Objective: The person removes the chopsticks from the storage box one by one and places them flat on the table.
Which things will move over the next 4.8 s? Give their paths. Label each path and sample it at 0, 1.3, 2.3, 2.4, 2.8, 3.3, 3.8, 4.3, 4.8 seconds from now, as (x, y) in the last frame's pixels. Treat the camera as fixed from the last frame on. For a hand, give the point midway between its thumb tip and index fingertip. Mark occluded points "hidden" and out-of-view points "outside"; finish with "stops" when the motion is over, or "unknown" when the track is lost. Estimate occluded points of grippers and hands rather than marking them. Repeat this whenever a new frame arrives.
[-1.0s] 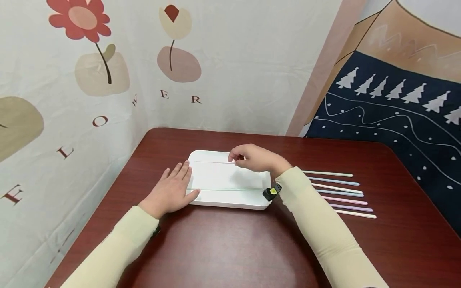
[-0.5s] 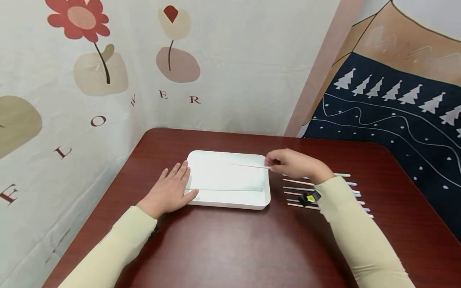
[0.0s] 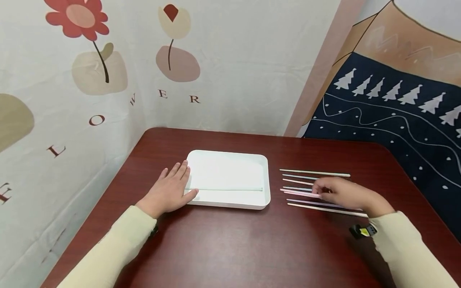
pink chopstick: (319, 196) (329, 215) (339, 215) stops
pale green chopstick: (224, 190) (224, 190) (224, 190) (224, 190) (224, 190) (223, 190) (221, 184) (222, 180) (226, 170)
right hand: (311, 196) (319, 215) (234, 176) (228, 176) (216, 181) (214, 188) (214, 184) (216, 178) (222, 170)

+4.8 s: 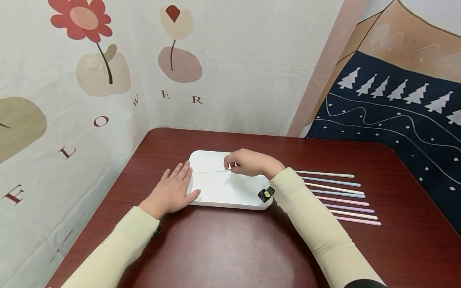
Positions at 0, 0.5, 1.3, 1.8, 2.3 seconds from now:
pale green chopstick: (228, 170) (247, 168) (305, 185) (329, 209) hidden
right hand: (224, 170) (243, 168) (297, 187) (320, 209) unknown

